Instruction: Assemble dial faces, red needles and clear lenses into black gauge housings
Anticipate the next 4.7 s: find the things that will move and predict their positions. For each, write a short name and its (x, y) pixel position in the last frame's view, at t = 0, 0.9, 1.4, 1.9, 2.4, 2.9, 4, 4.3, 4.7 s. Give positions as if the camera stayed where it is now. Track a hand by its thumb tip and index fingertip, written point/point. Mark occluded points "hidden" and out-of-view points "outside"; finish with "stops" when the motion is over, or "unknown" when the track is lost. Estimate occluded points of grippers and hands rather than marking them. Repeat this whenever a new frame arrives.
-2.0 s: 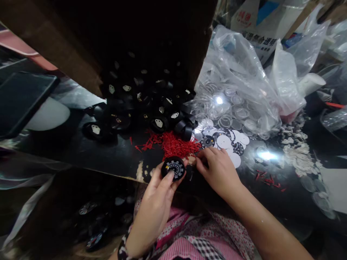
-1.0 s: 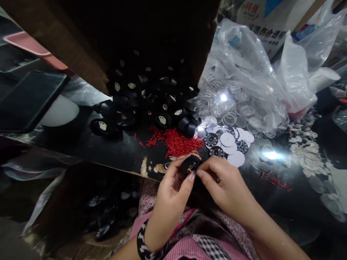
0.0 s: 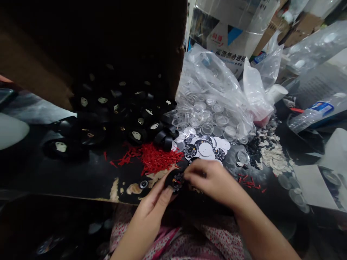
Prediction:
black gauge housing with dial: (175, 180) (175, 185) (176, 188) hidden hidden hidden hidden hidden hidden
black gauge housing: (57, 149) (57, 149) (57, 149) (57, 149) (105, 167) (153, 186) (179, 180) (179, 183) (154, 194)
round dial face: (191, 164) (191, 164) (191, 164) (191, 164) (193, 164) (201, 161) (181, 183) (181, 186) (153, 197)
left hand: (171, 185)/(172, 170) (179, 187)/(181, 169) (181, 196)/(184, 177) (44, 175)/(29, 156) unknown
right hand: (188, 167)/(185, 172) (177, 170)/(177, 176) (178, 171)/(181, 185) (154, 201)/(153, 213) (199, 168)/(194, 154) (206, 158)/(204, 162) (186, 176)/(187, 174) (186, 176)/(190, 176) (177, 181)/(174, 181)

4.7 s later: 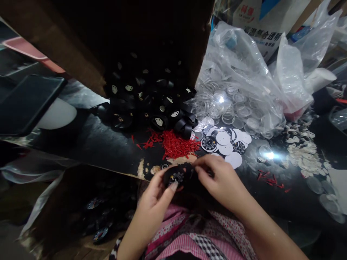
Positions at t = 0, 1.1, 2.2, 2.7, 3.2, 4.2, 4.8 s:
black gauge housing: (175, 177) (157, 157) (181, 177) (194, 168) (195, 174) (200, 166) (198, 161)
round dial face: (176, 178) (156, 156) (183, 177) (197, 168) (198, 176) (205, 166) (199, 162)
red gauge needle: hidden hidden (197, 177) (199, 173) (200, 171) (200, 166) (198, 161)
clear round lens: hidden hidden hidden hidden hidden (235, 140) (201, 158)
left hand: (178, 181)/(178, 168) (162, 159)/(161, 148) (178, 175)/(179, 162) (196, 175)/(196, 161) (197, 180)/(197, 168) (192, 169)/(194, 159) (190, 159)/(198, 160)
right hand: (197, 168)/(193, 167) (212, 162)/(210, 165) (200, 178)/(201, 181) (204, 174)/(202, 179) (206, 179)/(206, 188) (236, 140)/(233, 140) (220, 160)/(213, 153)

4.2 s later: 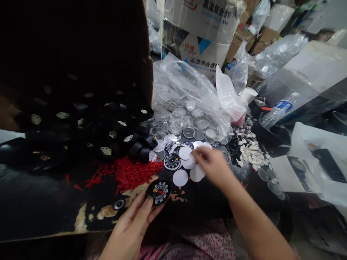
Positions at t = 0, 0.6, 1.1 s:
black gauge housing: (158, 192) (155, 188) (157, 200)
clear round lens: (193, 154) (157, 184) (157, 199)
left hand: (150, 198)/(153, 185) (145, 188)/(156, 185) (161, 203)/(163, 180)
right hand: (193, 154)/(192, 154) (176, 180)/(170, 174) (161, 176)/(164, 189)

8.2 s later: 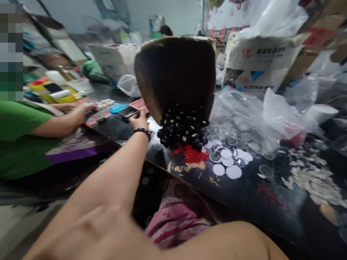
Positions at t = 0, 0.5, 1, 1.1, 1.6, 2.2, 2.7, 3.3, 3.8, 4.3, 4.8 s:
black gauge housing: hidden (146, 114) (158, 136) (177, 155) (189, 170) (190, 172) (198, 170) (195, 173) (187, 166) (181, 162) (187, 163)
round dial face: (219, 170) (219, 170) (219, 170) (218, 170) (204, 189) (208, 181) (202, 179) (198, 183) (191, 175) (182, 170) (190, 172)

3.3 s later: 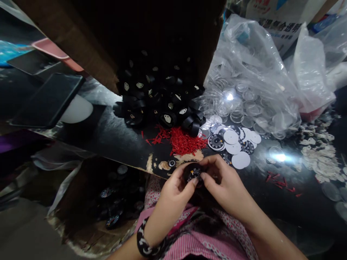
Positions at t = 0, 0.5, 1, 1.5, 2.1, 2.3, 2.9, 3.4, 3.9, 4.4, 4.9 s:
black gauge housing: (192, 174) (180, 166) (167, 159) (178, 161) (186, 161) (181, 159) (193, 160) (187, 174) (195, 168) (203, 163) (204, 163)
round dial face: (194, 175) (183, 167) (170, 161) (181, 161) (186, 161) (181, 159) (193, 161) (194, 161) (195, 162) (196, 162) (199, 163)
red gauge needle: hidden hidden hidden hidden hidden (195, 162) (197, 166) (199, 165) (201, 164) (203, 163) (204, 163)
left hand: (196, 179)/(195, 164) (182, 168)/(180, 154) (173, 166)/(170, 152) (177, 161)/(178, 152) (183, 162)/(183, 151) (180, 158)/(181, 148) (195, 166)/(194, 153) (188, 183)/(190, 161) (198, 177)/(200, 161) (201, 164)/(199, 156) (197, 158)/(201, 157)
right hand: (205, 175)/(200, 166) (202, 170)/(194, 168) (195, 170)/(192, 173) (199, 158)/(199, 161) (200, 161)/(200, 163) (195, 165)/(197, 161) (202, 167)/(200, 171) unknown

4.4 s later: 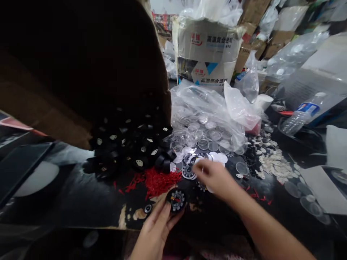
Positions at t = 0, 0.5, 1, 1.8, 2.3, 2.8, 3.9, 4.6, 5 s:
black gauge housing: (176, 200) (176, 200) (176, 197) hidden hidden (154, 226) hidden hidden hidden
clear round lens: hidden (212, 147) (177, 196) hidden hidden hidden hidden hidden hidden
round dial face: (189, 171) (189, 171) (189, 171) (189, 171) (189, 171) (189, 171) (189, 171) (194, 174) (192, 179)
left hand: (171, 202)/(173, 194) (168, 197)/(174, 194) (174, 197)/(177, 187) unknown
right hand: (195, 172)/(193, 172) (207, 151)/(205, 149) (180, 196)/(177, 194) (201, 144)/(204, 136) unknown

